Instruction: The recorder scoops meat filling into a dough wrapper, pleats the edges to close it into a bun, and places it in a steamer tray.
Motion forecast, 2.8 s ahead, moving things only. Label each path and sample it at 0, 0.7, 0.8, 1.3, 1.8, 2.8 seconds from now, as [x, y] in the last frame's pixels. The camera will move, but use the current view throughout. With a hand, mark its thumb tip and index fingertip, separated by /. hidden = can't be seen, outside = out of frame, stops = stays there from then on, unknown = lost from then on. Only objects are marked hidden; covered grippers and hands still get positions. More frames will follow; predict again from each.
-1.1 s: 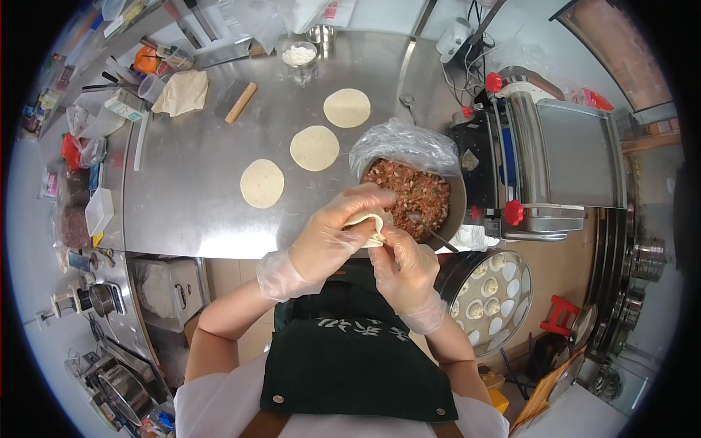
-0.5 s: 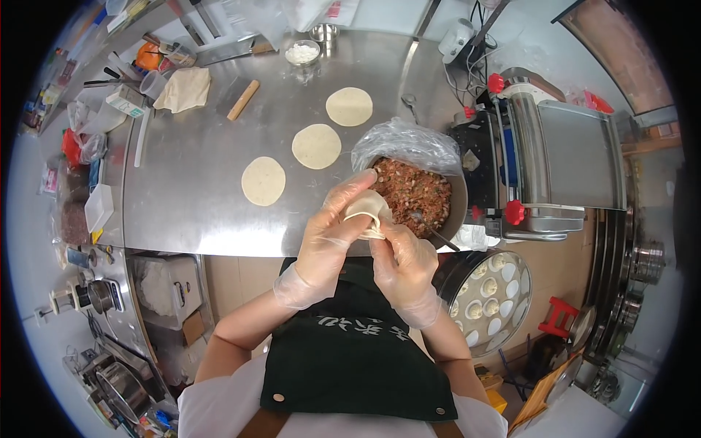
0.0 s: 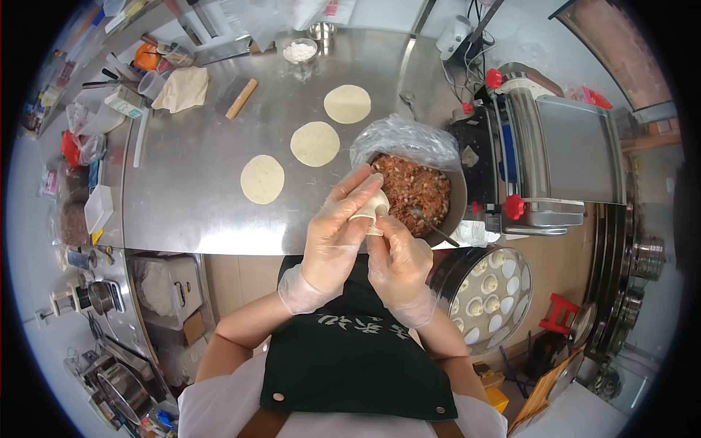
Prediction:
meat-filled dough bun: [371, 211] [368, 212] [368, 211] [361, 218] [381, 225] [411, 238]
left hand: [370, 222]/[379, 182] [368, 227]/[379, 190] [368, 227]/[378, 189] [318, 184]/[372, 190] [359, 177]/[396, 197] [373, 203]/[430, 203]
right hand: [374, 229]/[379, 220] [369, 235]/[375, 222] [369, 233]/[374, 221] [373, 234]/[385, 218] [391, 249]/[396, 234] [422, 265]/[431, 232]

